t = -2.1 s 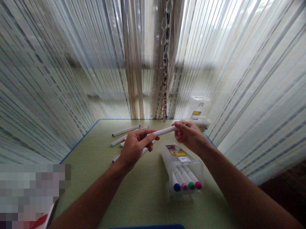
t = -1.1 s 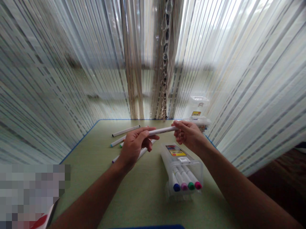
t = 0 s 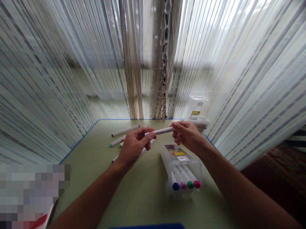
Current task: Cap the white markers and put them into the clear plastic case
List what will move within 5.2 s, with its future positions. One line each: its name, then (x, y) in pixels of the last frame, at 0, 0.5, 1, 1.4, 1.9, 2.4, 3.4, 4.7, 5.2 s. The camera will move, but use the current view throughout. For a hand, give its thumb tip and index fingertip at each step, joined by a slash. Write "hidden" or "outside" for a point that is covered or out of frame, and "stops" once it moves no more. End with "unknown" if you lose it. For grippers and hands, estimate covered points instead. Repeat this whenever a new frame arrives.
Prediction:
left hand: (157, 133)/(156, 131) (152, 132)/(156, 130) (151, 131)/(155, 129) (154, 131)/(154, 130) (158, 136)/(153, 136) (156, 133)/(156, 132) (152, 132)/(155, 129) (155, 132)/(154, 130) (152, 129)/(150, 129)
right hand: (172, 123)/(172, 128) (172, 121)/(171, 126) (171, 122)/(172, 126) (172, 125)/(172, 128) (171, 126)/(172, 129) (171, 124)/(172, 128) (173, 122)/(172, 127) (168, 136)/(165, 131) (169, 133)/(168, 127)

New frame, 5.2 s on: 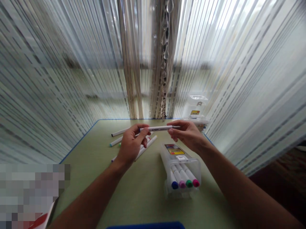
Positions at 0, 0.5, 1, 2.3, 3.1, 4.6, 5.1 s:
white marker with blue end and grey cap: (160, 128) (165, 134) (160, 139) (161, 128) (163, 137) (171, 144) (161, 132)
left hand: (151, 129)/(150, 128) (160, 141)/(158, 138) (157, 139)/(156, 136) (149, 130)/(150, 126) (164, 145)/(167, 136) (169, 154)/(174, 141) (156, 137)/(155, 131)
right hand: (168, 133)/(167, 126) (175, 137)/(173, 127) (173, 151)/(170, 139) (171, 128)/(171, 126) (165, 140)/(164, 133) (167, 142)/(164, 134) (166, 140)/(163, 131)

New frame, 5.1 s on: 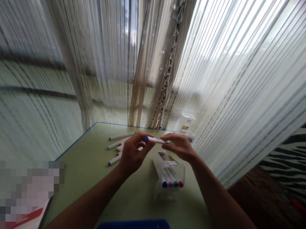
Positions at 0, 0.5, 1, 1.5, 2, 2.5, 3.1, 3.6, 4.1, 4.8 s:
white marker with blue end and grey cap: (157, 141) (160, 137) (178, 155) (190, 188) (168, 177) (164, 167) stops
left hand: (155, 144)/(155, 139) (150, 136)/(147, 132) (151, 138)/(155, 139) (155, 146)/(158, 147) (157, 150)/(160, 150) (157, 151)/(160, 151) (156, 149)/(158, 152) (151, 147)/(139, 155) (145, 149)/(137, 153) (143, 148)/(136, 153)
right hand: (162, 147)/(159, 140) (168, 142)/(167, 138) (192, 164)/(192, 158) (206, 205)/(205, 200) (175, 184)/(170, 183) (170, 185)/(166, 181) (199, 171)/(195, 176) (174, 136)/(180, 145) (173, 144)/(179, 150) (169, 145)/(174, 152)

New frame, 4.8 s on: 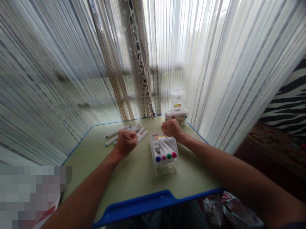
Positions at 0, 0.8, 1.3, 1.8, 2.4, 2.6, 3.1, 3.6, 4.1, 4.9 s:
white marker with yellow ends: (140, 139) (140, 139) (144, 141) (151, 126) (152, 126) stops
left hand: (135, 136)/(129, 142) (135, 133)/(131, 139) (143, 143)/(139, 143) (147, 133)/(145, 130) (146, 130)/(147, 127) (139, 126)/(142, 124) (137, 124)/(141, 123) (143, 127)/(142, 126) (142, 127)/(142, 126) (140, 126)/(142, 126)
right hand: (163, 127)/(168, 132) (164, 124)/(169, 128) (160, 126)/(165, 131) (163, 117)/(161, 120) (159, 121)/(159, 121) (161, 118)/(160, 120) (161, 119)/(158, 120) (158, 126)/(158, 121) stops

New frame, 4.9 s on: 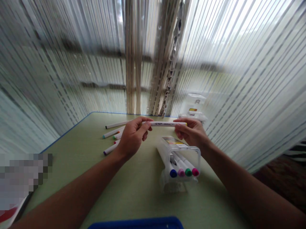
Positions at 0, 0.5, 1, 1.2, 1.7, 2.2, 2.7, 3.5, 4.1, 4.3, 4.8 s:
left hand: (152, 123)/(154, 123) (153, 123)/(154, 123) (153, 123)/(154, 124) (153, 123)/(154, 124) (157, 126)/(156, 125) (154, 125)/(156, 125) (150, 123)/(155, 125) (159, 128)/(156, 126) (151, 123)/(154, 123) stops
right hand: (175, 126)/(174, 123) (176, 124)/(174, 123) (175, 125)/(174, 123) (176, 124)/(174, 123) (175, 126)/(174, 124) (177, 125)/(175, 124) (179, 125)/(175, 123) (175, 126)/(175, 125) (179, 122)/(174, 121) (182, 121)/(175, 121) (182, 121)/(174, 121)

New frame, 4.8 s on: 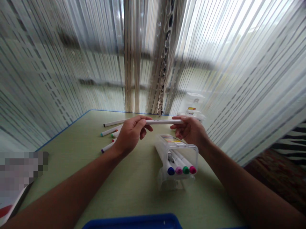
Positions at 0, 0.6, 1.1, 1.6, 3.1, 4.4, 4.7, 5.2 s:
left hand: (147, 120)/(152, 121) (156, 125)/(154, 124) (147, 116)/(152, 119) (155, 123)/(153, 124) (152, 120)/(151, 121) (145, 116)/(150, 118) (150, 119)/(152, 120) (158, 126)/(153, 126)
right hand: (180, 119)/(173, 120) (173, 123)/(171, 122) (180, 118)/(173, 118) (174, 121)/(172, 120) (177, 120)/(173, 120) (182, 119)/(174, 118) (179, 120)/(174, 118) (174, 123)/(174, 122)

